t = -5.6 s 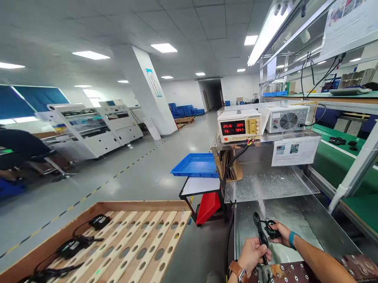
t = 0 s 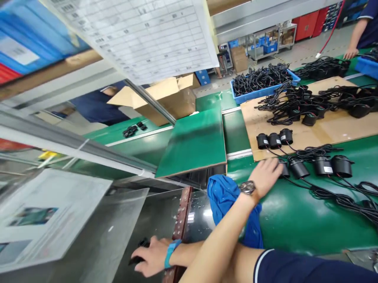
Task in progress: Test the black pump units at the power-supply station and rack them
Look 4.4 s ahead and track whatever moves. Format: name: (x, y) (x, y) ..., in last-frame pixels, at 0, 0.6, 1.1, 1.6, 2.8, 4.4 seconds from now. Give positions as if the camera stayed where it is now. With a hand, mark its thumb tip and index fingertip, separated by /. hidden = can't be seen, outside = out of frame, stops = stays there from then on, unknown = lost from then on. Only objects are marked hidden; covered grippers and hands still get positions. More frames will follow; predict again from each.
black pump unit with cable: (282, 169) (255, 187) outside outside outside (147, 281)
black pump head cover: (139, 252) (137, 254) outside outside (142, 279) (146, 275)
left hand: (273, 175)/(280, 168) (265, 201)/(265, 185) outside outside outside unknown
right hand: (131, 276)/(131, 259) (138, 261)/(134, 254) outside outside outside/(141, 280) outside/(143, 276)

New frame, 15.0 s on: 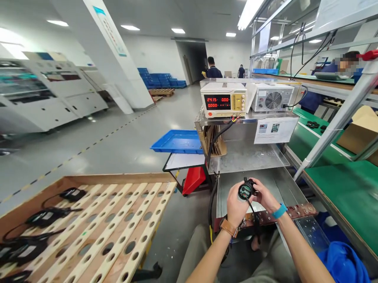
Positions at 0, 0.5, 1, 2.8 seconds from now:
black pump head cover: (249, 183) (247, 185) (247, 183) (252, 192)
left hand: (251, 196)/(245, 183) (248, 195)/(243, 185) (251, 202)/(243, 189) (245, 197)/(241, 197)
right hand: (253, 187)/(250, 180) (247, 192)/(247, 182) (248, 184)/(251, 181) (248, 192)/(249, 190)

